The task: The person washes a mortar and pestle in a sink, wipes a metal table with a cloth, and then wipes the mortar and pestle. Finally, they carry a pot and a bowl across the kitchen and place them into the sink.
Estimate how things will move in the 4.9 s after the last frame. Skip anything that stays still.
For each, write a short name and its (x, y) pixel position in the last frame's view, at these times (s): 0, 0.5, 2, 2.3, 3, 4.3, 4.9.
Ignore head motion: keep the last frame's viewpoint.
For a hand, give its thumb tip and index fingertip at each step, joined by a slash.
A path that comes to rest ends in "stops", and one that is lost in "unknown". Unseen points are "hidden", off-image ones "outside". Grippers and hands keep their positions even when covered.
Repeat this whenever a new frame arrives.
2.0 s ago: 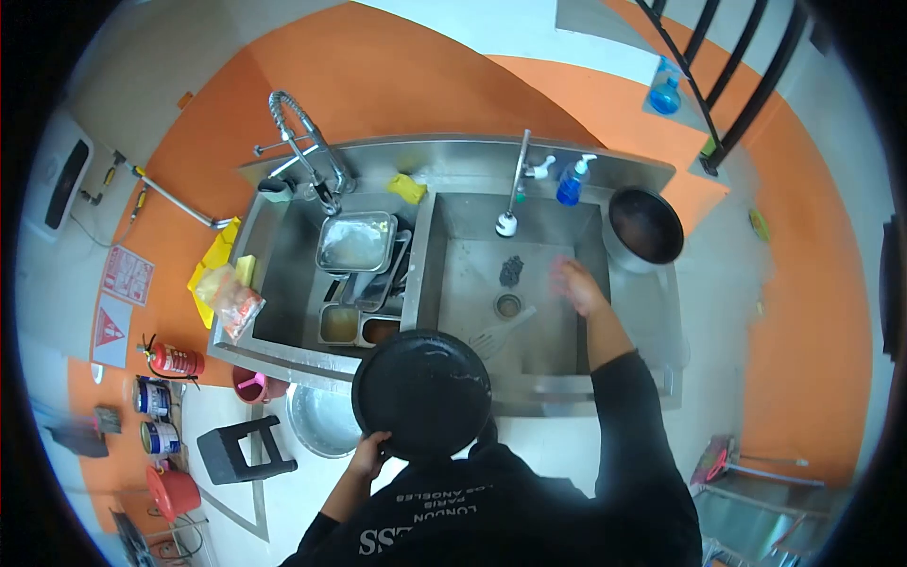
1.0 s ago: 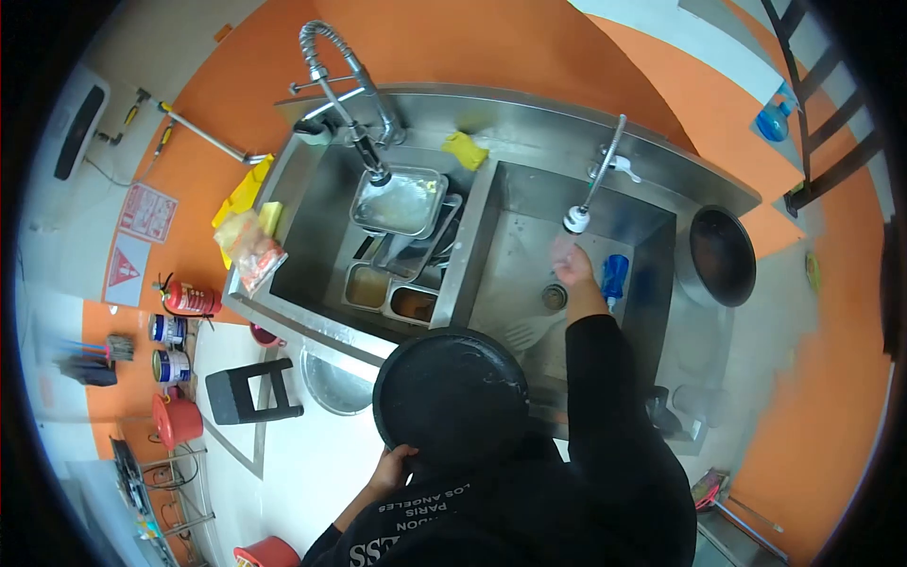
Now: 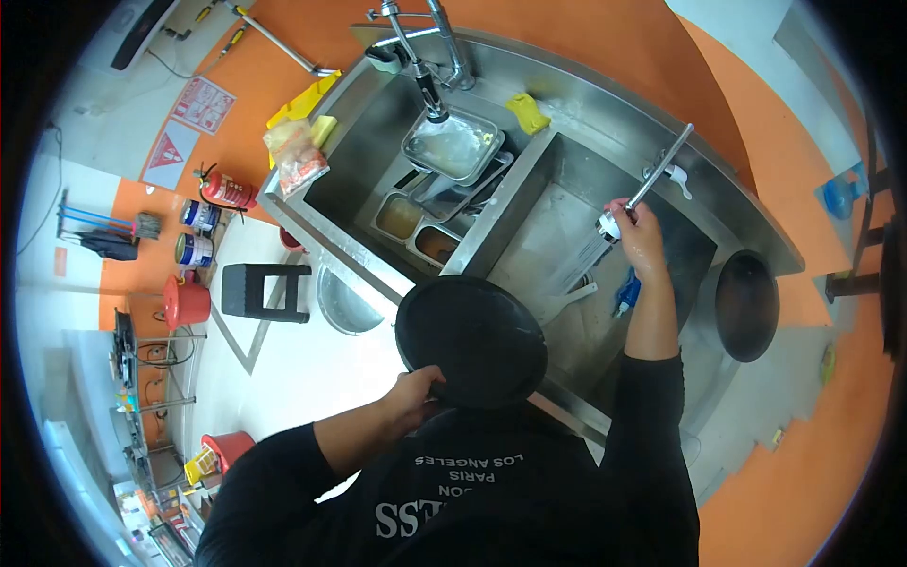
black stone mortar: (471, 342) (483, 339) (477, 343) (474, 349) (469, 344) (438, 367) (281, 540)
curved stone pestle: hidden hidden hidden hidden (627, 421) (340, 516) (340, 516)
left hand: (441, 373)/(445, 373) (455, 364)/(453, 363) (437, 381)/(438, 377) (432, 384)/(436, 385) (422, 386)/(432, 376) (403, 393)/(408, 376) outside/(284, 552)
right hand: (615, 202)/(614, 202) (622, 213)/(622, 212) (703, 158)/(686, 164) (612, 282)/(617, 259) (617, 425)/(643, 417) (462, 316)/(477, 312) (229, 498)/(244, 496)

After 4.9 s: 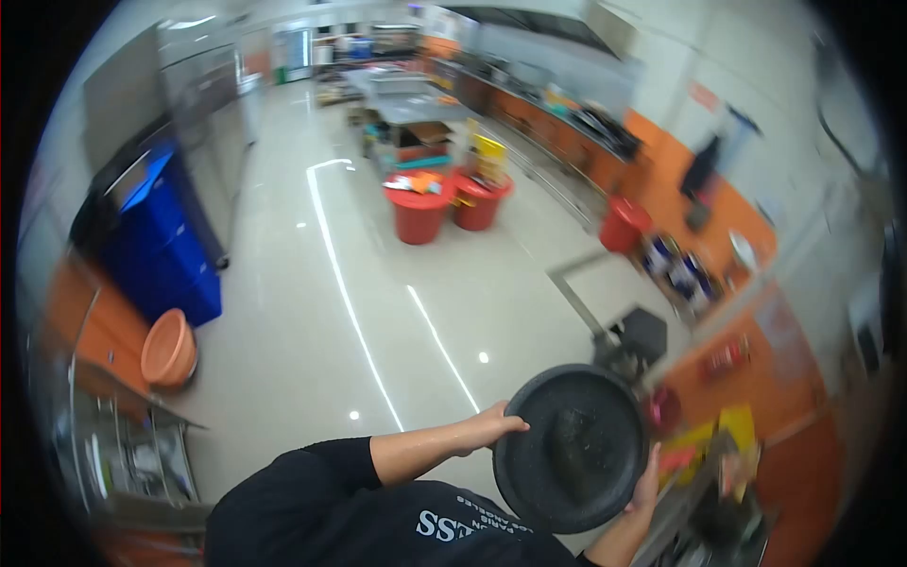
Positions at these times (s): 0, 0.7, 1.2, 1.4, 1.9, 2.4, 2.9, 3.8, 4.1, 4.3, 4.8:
black stone mortar: (571, 448) (318, 209) (274, 160) (276, 140) (270, 115) (271, 98) (270, 90) (276, 75) (277, 75) (279, 72) (282, 67)
left hand: (526, 423)/(527, 408) (277, 216)/(284, 221) (246, 166)/(250, 171) (251, 146)/(255, 150) (252, 122)/(253, 127) (257, 101)/(260, 104) (258, 93)/(260, 96) (266, 77)/(268, 79) (268, 76)/(269, 78) (270, 72)/(271, 74) (274, 67)/(275, 69)
right hand: (661, 439)/(634, 432) (361, 168)/(349, 186) (299, 132)/(294, 147) (301, 116)/(296, 130) (287, 94)/(284, 103) (289, 83)/(288, 90) (284, 79)/(283, 85) (288, 68)/(287, 72) (288, 68)/(287, 71) stops

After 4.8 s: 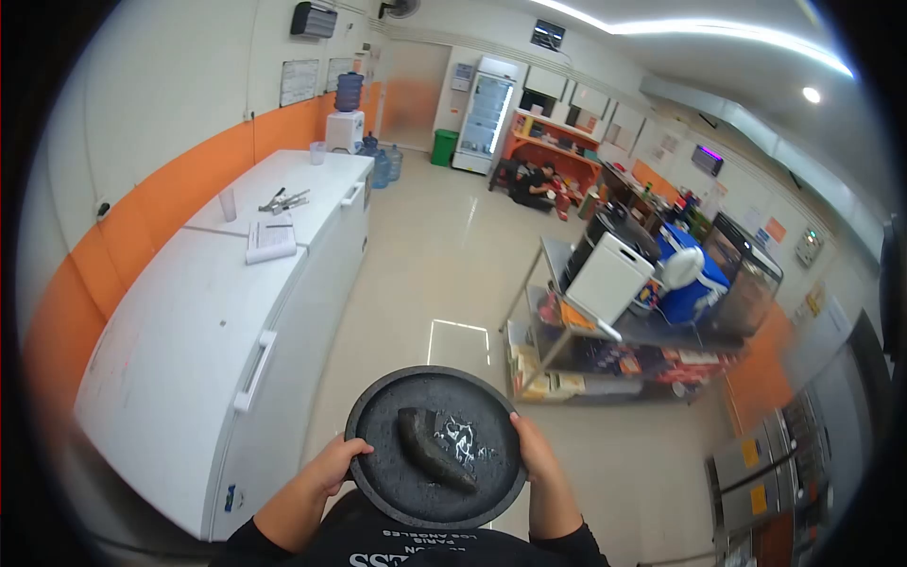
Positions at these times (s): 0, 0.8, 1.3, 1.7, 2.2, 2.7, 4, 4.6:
black stone mortar: (435, 447) (462, 228) (489, 188) (526, 184) (561, 185) (607, 206) (688, 246) (701, 269)
left hand: (368, 444)/(378, 437) (431, 214)/(433, 220) (468, 173)/(469, 177) (512, 168)/(513, 174) (550, 171)/(551, 175) (601, 195)/(601, 200) (686, 231)/(685, 239) (700, 256)/(697, 262)
right hand: (513, 411)/(499, 418) (500, 214)/(496, 225) (518, 185)/(515, 191) (553, 183)/(554, 193) (582, 190)/(579, 195) (624, 207)/(623, 216) (702, 252)/(700, 257) (713, 275)/(710, 278)

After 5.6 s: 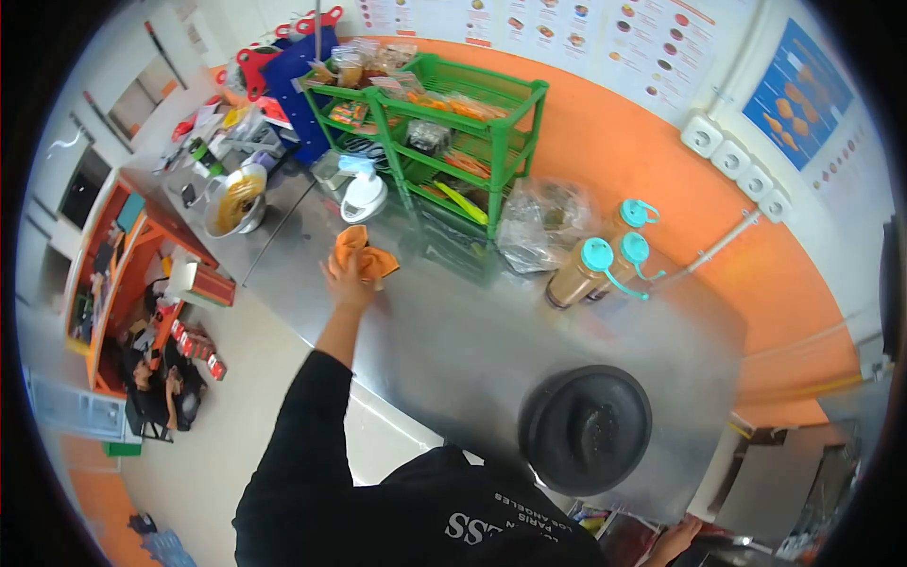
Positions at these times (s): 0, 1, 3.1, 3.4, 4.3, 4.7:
orange cloth: (363, 258) (671, 487) (737, 339) (729, 378) (664, 481) (625, 475)
left hand: (372, 273)/(358, 246) (565, 460)/(596, 430) (436, 528)/(415, 516) (428, 518)/(407, 502) (527, 439)/(520, 421) (548, 411)/(547, 398)
right hand: (679, 514)/(692, 510) (694, 490)/(682, 466) (742, 342)/(743, 337) (736, 381)/(731, 373) (684, 457)/(686, 455) (633, 439)/(633, 433)

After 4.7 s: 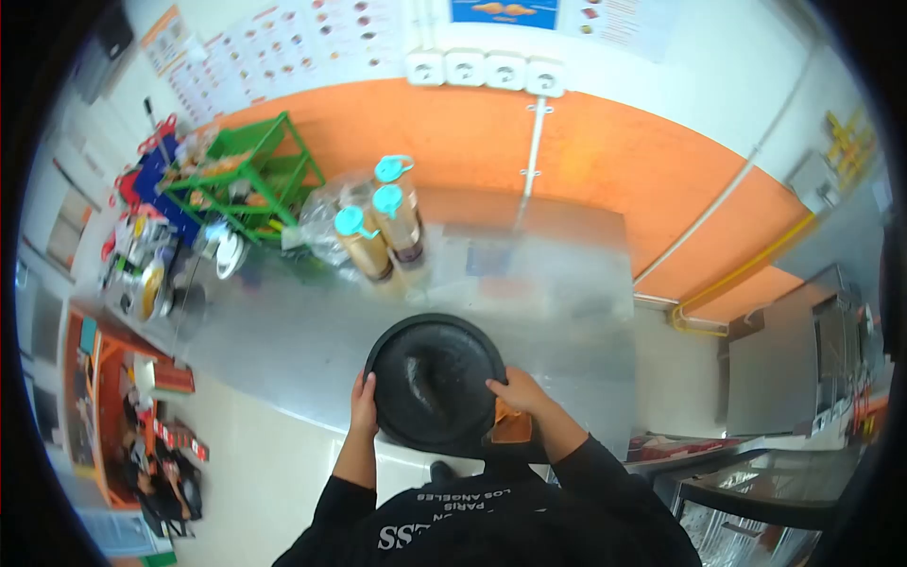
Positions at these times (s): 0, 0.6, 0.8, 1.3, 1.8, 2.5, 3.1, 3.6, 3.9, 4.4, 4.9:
black stone mortar: (434, 381) (541, 291) (574, 262) (583, 252) (575, 249) stops
curved stone pestle: (421, 386) (421, 386) (421, 386) (421, 386) (567, 260) (534, 235) (529, 241) (557, 242) (563, 241) (573, 246) (573, 262)
orange cloth: (512, 421) (607, 341) (626, 310) (633, 304) (605, 250) (576, 249) (610, 222) (586, 250) (583, 246) (687, 282) (671, 330)
left hand: (370, 371)/(375, 361) (476, 255)/(497, 252) (520, 220)/(539, 220) (566, 209)/(556, 203) (587, 237)/(566, 223) (552, 208)/(533, 216) (550, 224)/(528, 232) (575, 231)/(553, 235) (578, 225)/(556, 225) (583, 241)/(564, 223) (440, 436)/(429, 411)
right hand: (488, 379)/(497, 374) (598, 297)/(600, 301) (623, 270)/(623, 273) (638, 260)/(636, 274) (618, 235)/(626, 215) (558, 260)/(560, 235) (611, 209)/(601, 208) (576, 258)/(578, 229) (593, 263)/(596, 234) (697, 282)/(689, 274) (672, 329)/(664, 321)

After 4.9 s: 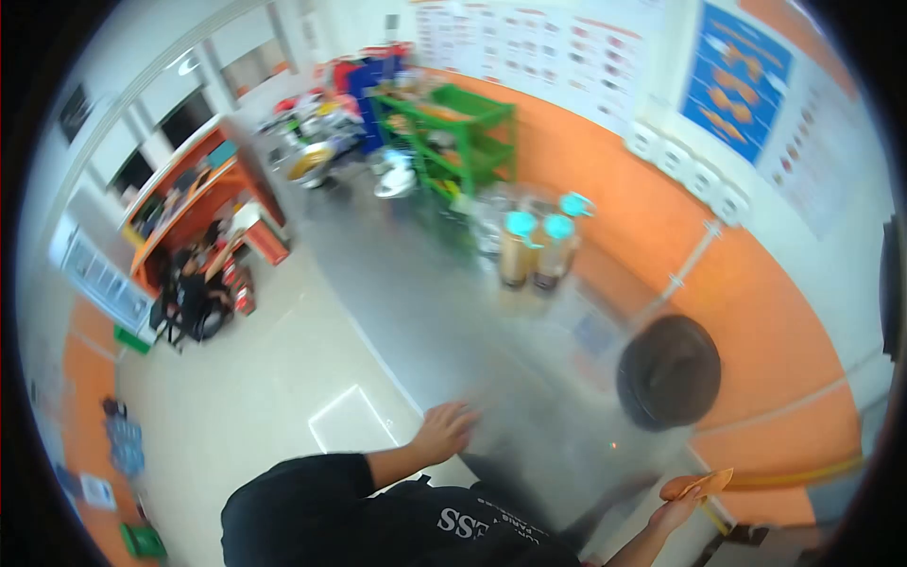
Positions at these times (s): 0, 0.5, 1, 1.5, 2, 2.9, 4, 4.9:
orange cloth: (696, 485) (364, 411) (190, 422) (214, 445) (336, 483) (312, 268) (272, 218) (157, 442)
two-handled metal pot with sauce residue: (310, 163) (310, 163) (310, 163) (310, 163) (310, 163) (310, 163) (287, 183) (173, 471)
left hand: (465, 435)/(474, 409) (284, 534)/(263, 523) (258, 563)/(253, 566) (223, 545)/(221, 548) (193, 458)/(189, 453) (270, 196)/(277, 197) unknown
right hand: (697, 483)/(696, 473) (365, 415)/(365, 406) (196, 425)/(193, 417) (209, 439)/(212, 438) (330, 474)/(333, 482) (316, 252)/(324, 266) (279, 204)/(282, 208) (152, 455)/(164, 458)

